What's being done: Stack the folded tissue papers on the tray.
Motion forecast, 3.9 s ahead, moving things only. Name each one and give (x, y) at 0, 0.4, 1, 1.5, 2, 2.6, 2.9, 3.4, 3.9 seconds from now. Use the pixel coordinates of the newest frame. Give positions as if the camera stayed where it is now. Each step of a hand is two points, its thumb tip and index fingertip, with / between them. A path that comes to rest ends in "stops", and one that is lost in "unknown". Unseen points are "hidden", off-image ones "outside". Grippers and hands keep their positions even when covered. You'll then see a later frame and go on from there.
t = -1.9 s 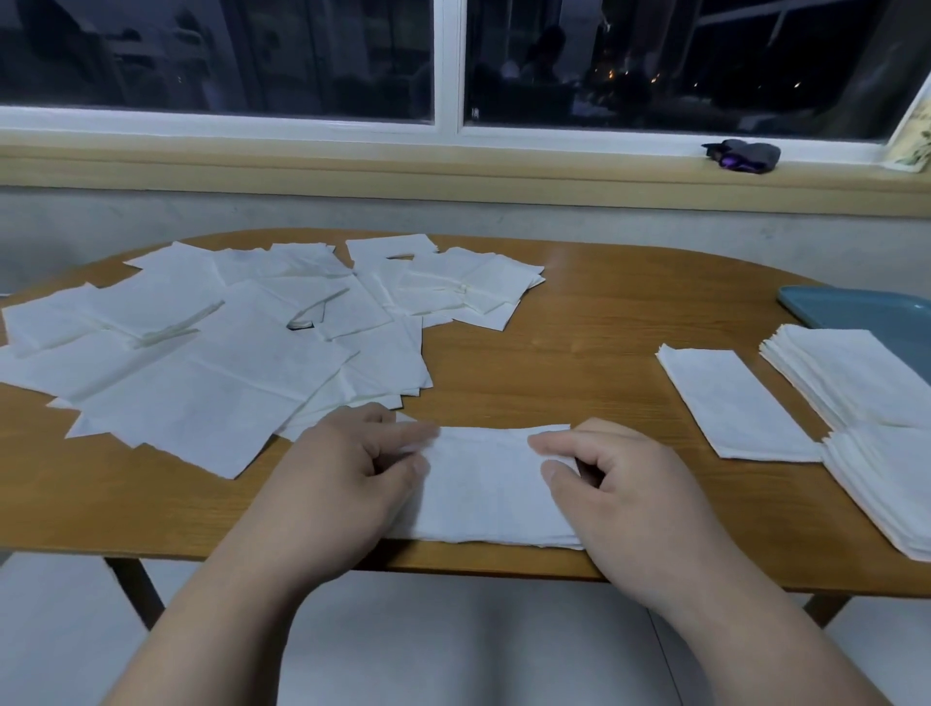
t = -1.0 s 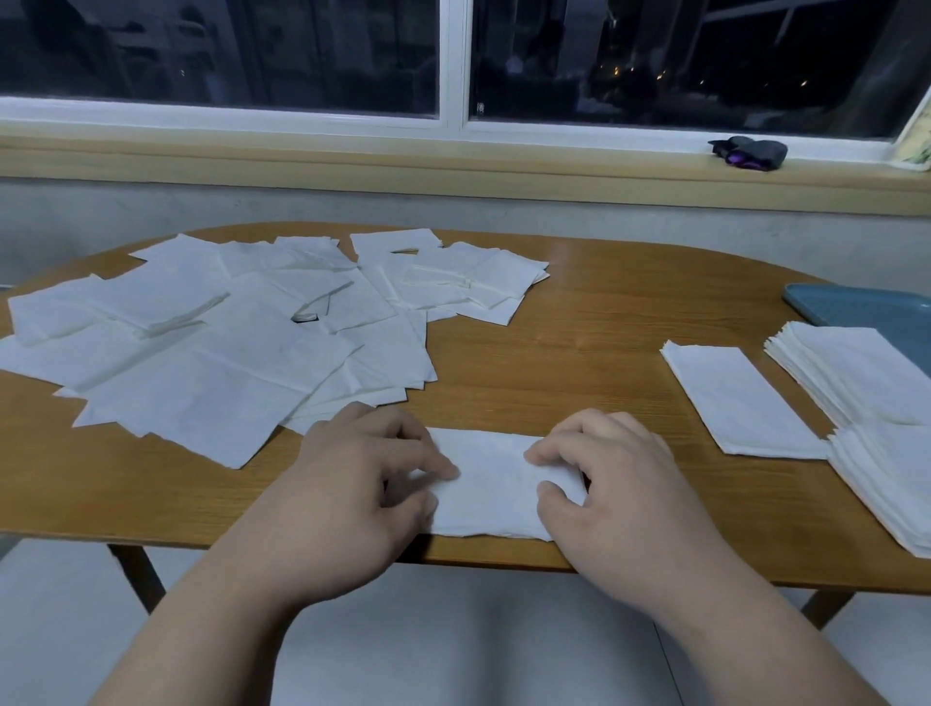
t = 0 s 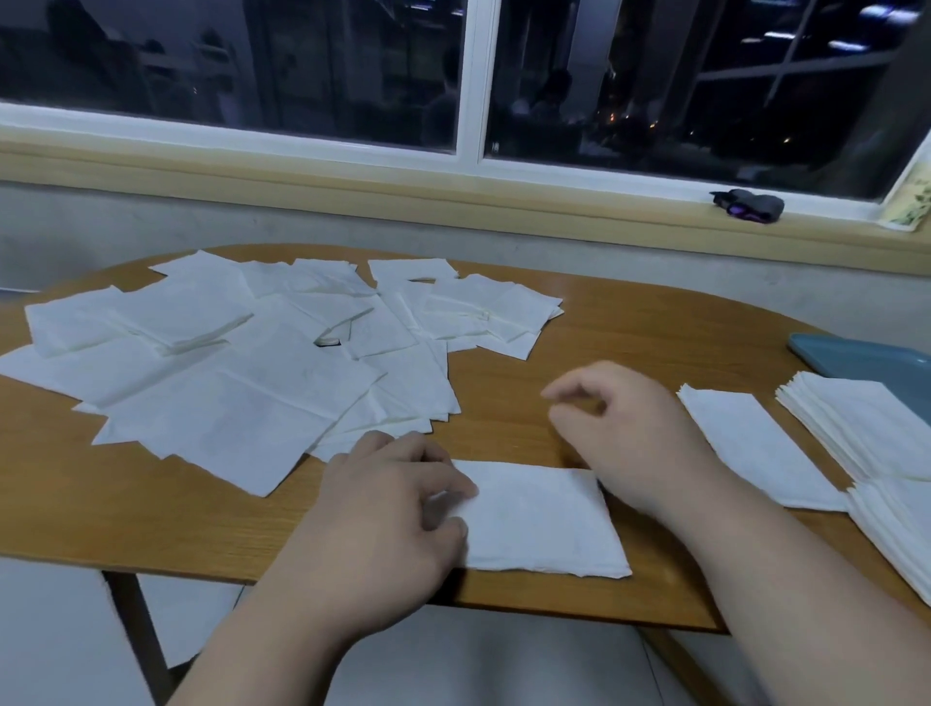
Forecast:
folded white tissue: (509, 301) (500, 306) (492, 304) (570, 404) (664, 519) (703, 531) (678, 550) (678, 563) (664, 533)
left hand: (468, 506)/(489, 481) (460, 479)/(485, 462) (464, 463)/(482, 458) (548, 506)/(545, 424) (632, 517)/(643, 522) (637, 545)/(649, 540) (629, 536)/(643, 482) (677, 637)/(659, 570) (616, 497)/(652, 455)
right hand: (552, 404)/(536, 400) (532, 331)/(530, 320) (551, 319)/(544, 336) (619, 444)/(616, 454) (685, 612)/(675, 512) (815, 546)/(786, 540) (737, 528)/(711, 461) (697, 622)/(684, 578) (720, 544)/(713, 478)

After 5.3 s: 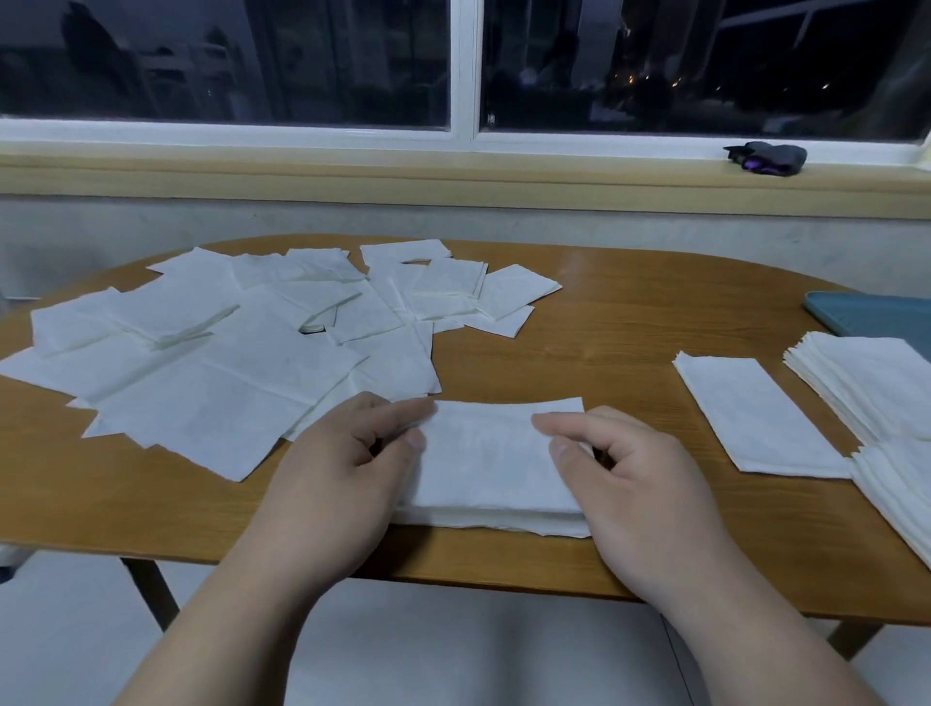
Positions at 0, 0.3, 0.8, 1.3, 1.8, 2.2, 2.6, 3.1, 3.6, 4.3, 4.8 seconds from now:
folded white tissue: (487, 456) (489, 470) (483, 470) (493, 474) (493, 474) (493, 474) (493, 474) (493, 474) hidden hidden hidden
folded white tissue: (502, 323) (502, 323) (502, 323) (502, 323) (502, 323) (482, 320) (495, 338) (492, 379) (487, 442) (488, 457) (480, 461)
small bunch of folded white tissues: (516, 288) (516, 288) (516, 288) (516, 288) (516, 288) (516, 288) (531, 305) (546, 341) stops
left hand: (412, 422)/(438, 394) (416, 438)/(454, 428) (417, 438)/(442, 405) (456, 474)/(477, 473) (438, 463)/(461, 460) (441, 456)/(456, 442) (441, 457)/(456, 444) (446, 441)/(420, 336) (440, 403)/(419, 322) (422, 428)/(444, 420) (407, 429)/(441, 402)
right hand: (557, 437)/(524, 418) (556, 448)/(523, 416) (551, 448)/(526, 414) (553, 463)/(547, 431) (550, 391)/(531, 383) (511, 335)/(505, 331) (538, 339)/(529, 355) (567, 354)/(559, 374) (561, 444)/(633, 297) (562, 436)/(537, 417) (547, 445)/(528, 424)

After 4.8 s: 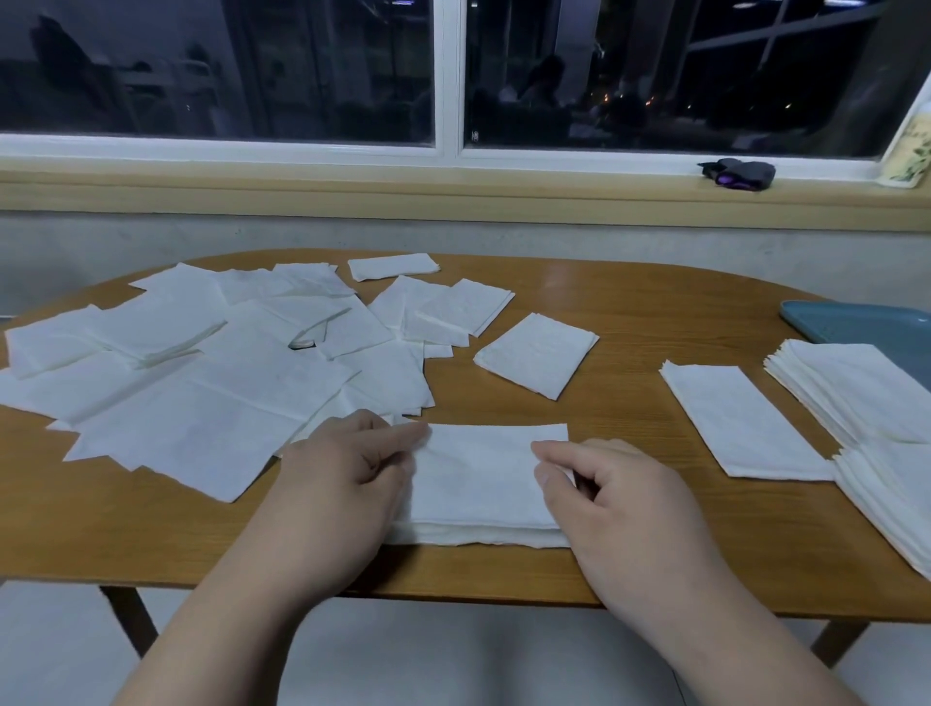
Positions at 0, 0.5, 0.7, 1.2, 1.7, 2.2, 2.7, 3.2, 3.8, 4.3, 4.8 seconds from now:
stack of folded white tissues: (477, 534) (477, 534) (493, 494) (532, 495) (596, 555) (680, 652) (776, 565) (818, 420) (746, 420) (721, 418) (747, 413)
folded white tissue: (477, 475) (482, 486) (495, 487) hidden hidden hidden hidden hidden hidden hidden hidden
left hand: (403, 444)/(437, 416) (414, 456)/(446, 445) (453, 486)/(472, 484) (475, 511)/(492, 504) (574, 570)/(572, 517) (620, 668)/(642, 613) (746, 599)/(703, 462) (758, 398)/(769, 365) (704, 408)/(709, 372) (686, 401)/(675, 375) (495, 436)/(491, 413)
right hand: (544, 456)/(524, 436) (550, 462)/(538, 464) (562, 460)/(561, 467) (587, 476)/(531, 442) (622, 540)/(599, 521) (685, 606)/(653, 525) (764, 543)/(761, 504) (853, 392)/(825, 355) (789, 399)/(742, 379) (738, 401)/(705, 388) (535, 387)/(533, 383)

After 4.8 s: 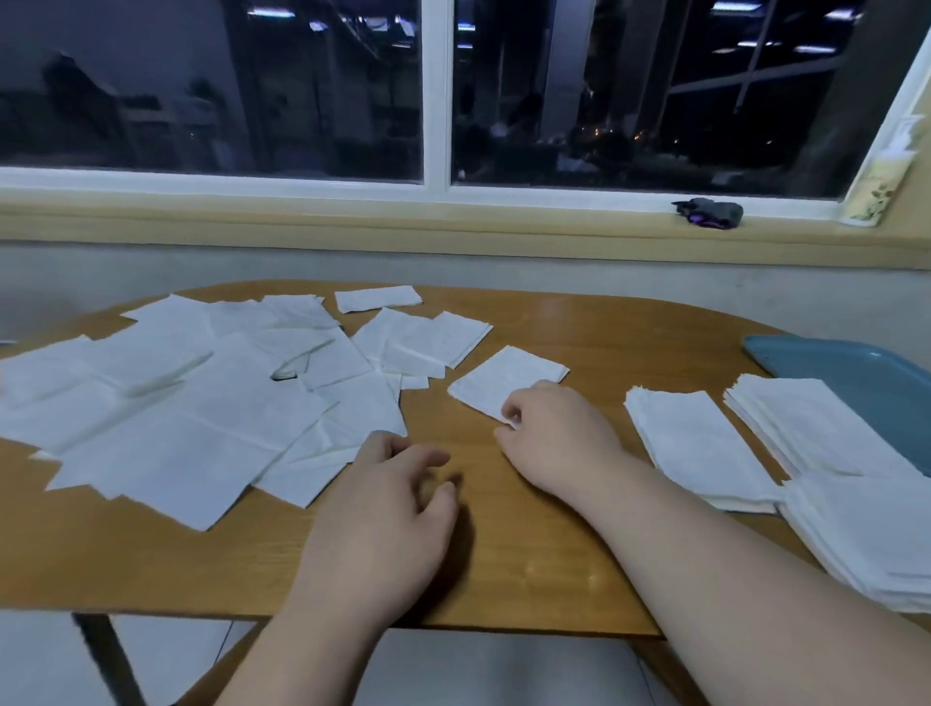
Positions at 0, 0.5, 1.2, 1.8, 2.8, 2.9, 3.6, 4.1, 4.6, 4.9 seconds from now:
folded white tissue: (508, 378) (503, 376) (522, 527) (534, 512) (492, 559) stops
folded white tissue: hidden hidden hidden hidden (496, 382) (496, 382) (502, 381) (505, 381) (508, 378) (486, 403)
left hand: (456, 468)/(455, 445) (458, 449)/(463, 431) (482, 508)/(499, 506) (479, 473)/(483, 421) (446, 521)/(456, 509) (447, 519)/(455, 506) (448, 504)/(458, 497) (447, 513)/(460, 493) (446, 498)/(456, 486) (450, 478)/(424, 376)
right hand: (502, 419)/(501, 415) (528, 398)/(516, 407) (552, 575)/(552, 490) (603, 480)/(613, 416) (511, 407)/(506, 390) (507, 413)/(505, 404) (528, 411)/(521, 423) (542, 407)/(529, 420) (563, 392)/(546, 402) (545, 384)/(528, 401)

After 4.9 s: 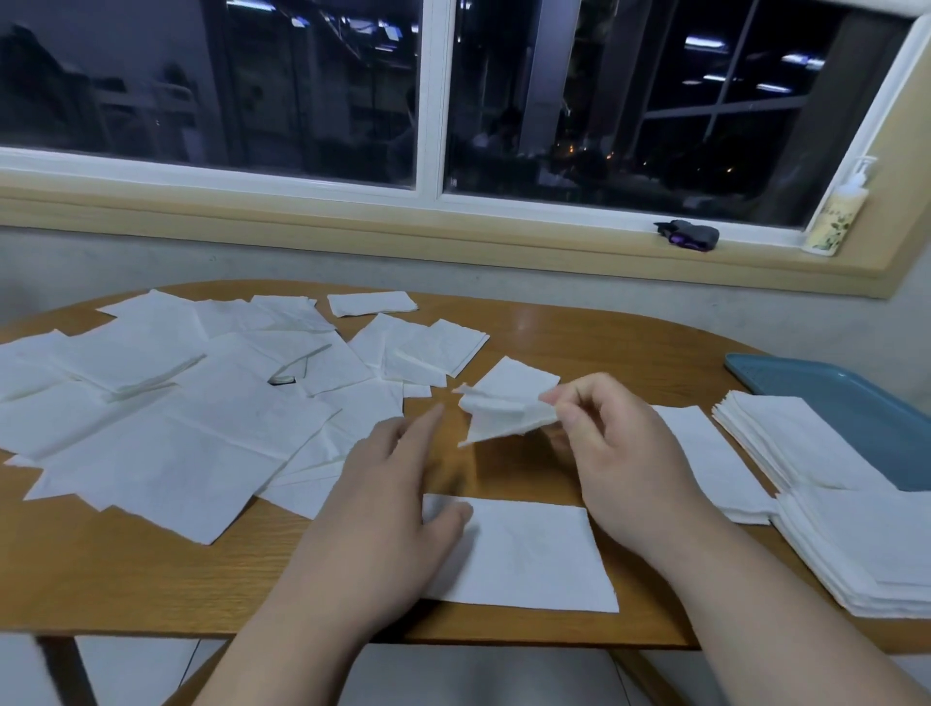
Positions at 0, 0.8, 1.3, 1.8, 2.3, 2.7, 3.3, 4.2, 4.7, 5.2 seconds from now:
folded white tissue: (509, 415) (570, 530) (565, 477) (540, 495) (534, 497) (532, 511) (514, 523) (497, 548) (506, 546) (506, 546)
left hand: (472, 490)/(447, 386) (521, 508)/(528, 509) (498, 473)/(517, 405) (519, 508)/(528, 440) (492, 510)/(512, 466) (482, 487)/(526, 484) (474, 516)/(499, 487) (446, 547)/(464, 532) (504, 564)/(515, 525) (489, 565)/(520, 527)
right hand: (564, 397)/(549, 413) (578, 547)/(571, 450) (631, 474)/(631, 421) (614, 488)/(579, 467) (603, 516)/(592, 458) (596, 510)/(575, 485) (579, 506)/(557, 494) (573, 517)/(545, 496) (567, 543)/(532, 501) (573, 546)/(543, 489)

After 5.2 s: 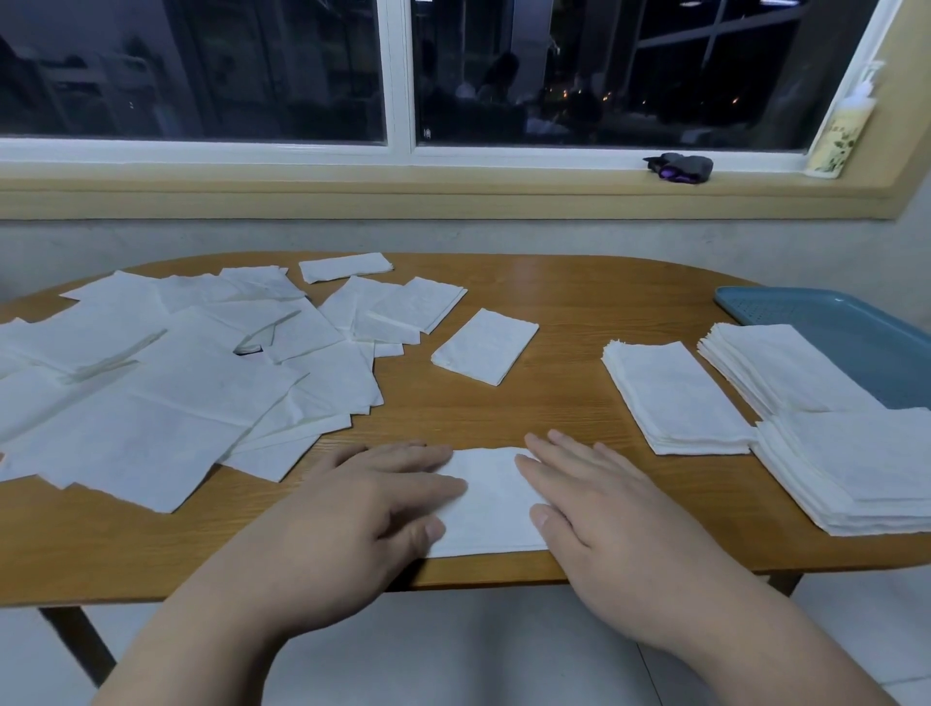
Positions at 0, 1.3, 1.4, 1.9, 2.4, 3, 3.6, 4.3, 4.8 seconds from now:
folded white tissue: (484, 345) (471, 339) (468, 339) (438, 394) (463, 422) (466, 494) (470, 468) (461, 462) (457, 485)
left hand: (450, 512)/(483, 474) (416, 489)/(435, 459) (412, 480)/(431, 451) (428, 442)/(383, 334) (432, 430)/(465, 385) (418, 479)/(468, 434) (445, 451)/(407, 338) (407, 444)/(420, 424) (396, 468)/(408, 447)
right hand: (537, 488)/(510, 435) (507, 355)/(496, 371) (514, 339)/(503, 354) (511, 385)/(491, 395) (584, 414)/(602, 360) (522, 509)/(530, 350) (541, 438)/(512, 413) (540, 447)/(514, 428) (537, 462)/(507, 441)

